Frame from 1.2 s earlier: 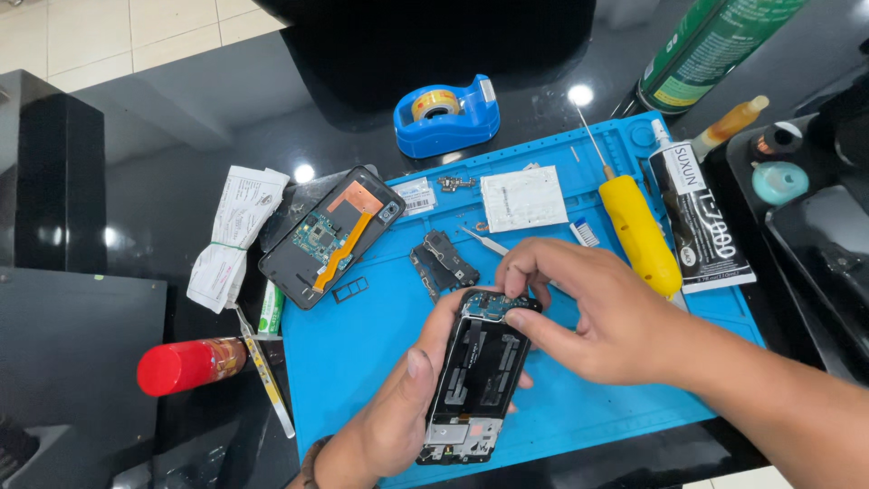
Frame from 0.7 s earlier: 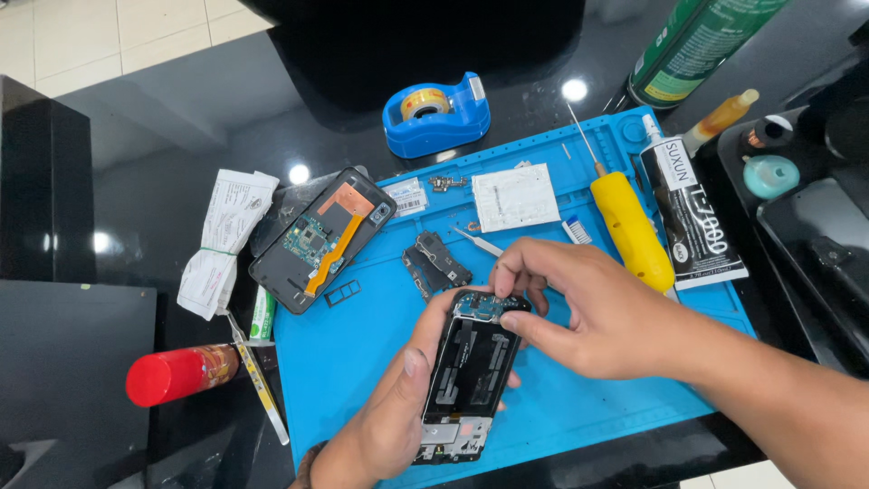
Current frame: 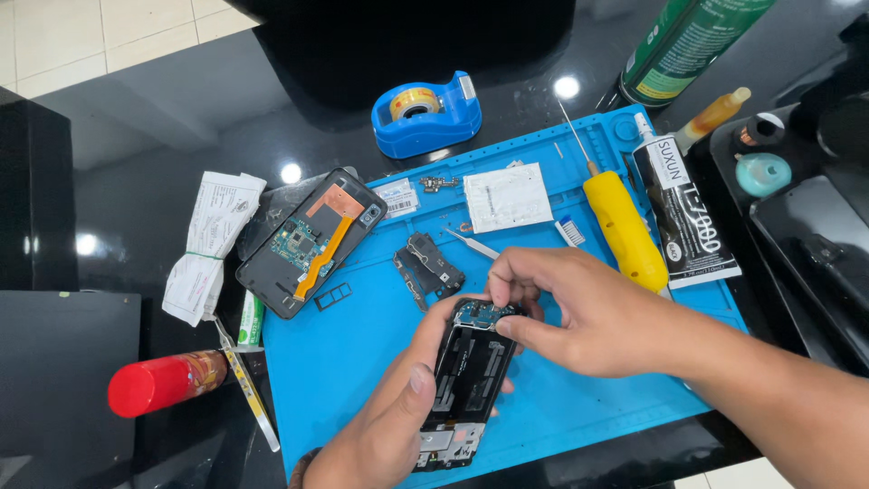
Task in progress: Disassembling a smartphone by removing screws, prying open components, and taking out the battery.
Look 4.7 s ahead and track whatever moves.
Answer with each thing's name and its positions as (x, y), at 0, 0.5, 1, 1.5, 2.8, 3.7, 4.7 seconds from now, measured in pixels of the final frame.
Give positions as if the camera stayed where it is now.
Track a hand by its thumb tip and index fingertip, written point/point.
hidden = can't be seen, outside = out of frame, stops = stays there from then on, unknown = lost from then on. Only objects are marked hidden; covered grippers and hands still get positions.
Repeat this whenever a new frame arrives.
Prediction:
opened smartphone with black battery: (464, 383) (464, 382) (459, 380) (458, 376) (452, 378) (421, 369) (413, 365)
metal tweezers: (482, 249) (482, 249) (482, 249) (482, 249) (482, 249) (502, 268) (542, 248)
left hand: (424, 358)/(457, 297) (421, 358)/(490, 298) (413, 355)/(487, 298) (414, 354)/(481, 294) (443, 332)/(451, 283) (396, 310)/(408, 280) (386, 297)/(405, 283)
right hand: (502, 325)/(502, 313) (501, 329)/(505, 313) (502, 332)/(497, 310) (499, 328)/(498, 305) (480, 324)/(480, 318) (521, 270)/(509, 255) (517, 251)/(523, 243)

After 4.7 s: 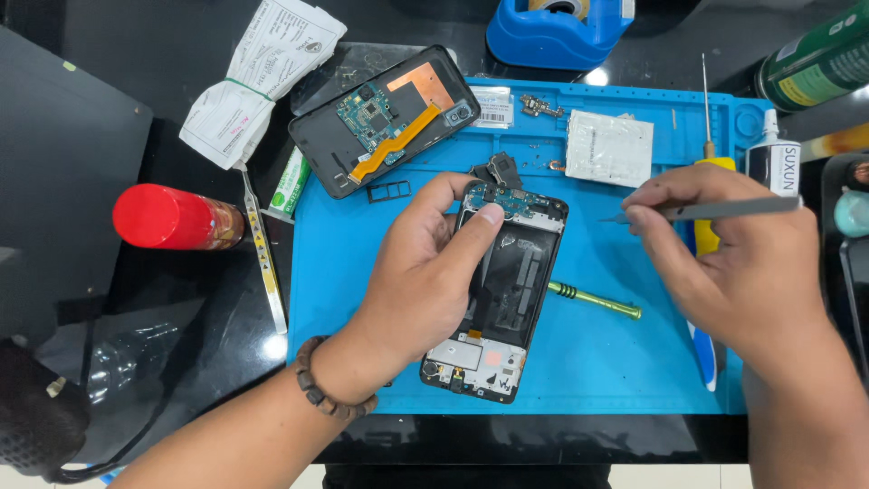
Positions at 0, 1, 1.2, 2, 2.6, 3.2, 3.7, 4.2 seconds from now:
opened smartphone with black battery: (496, 292) (500, 301) (499, 302) (509, 311) (512, 315) (504, 308) (502, 311) (500, 315)
metal tweezers: (703, 211) (651, 327) (637, 329) (662, 324) (629, 329) (582, 323) (594, 332) (599, 342)
left hand: (496, 209)/(509, 202) (500, 214)/(513, 224) (497, 211)/(507, 230) (503, 242)/(535, 234) (506, 235)/(552, 226) (495, 222)/(528, 236) (505, 218)/(501, 265) (497, 235)/(542, 233)
right hand: (637, 208)/(643, 202) (598, 310)/(597, 301) (596, 322)/(581, 308) (617, 309)/(617, 306) (590, 325)/(581, 315) (568, 338)/(531, 308) (577, 346)/(536, 313) (580, 353)/(539, 316)

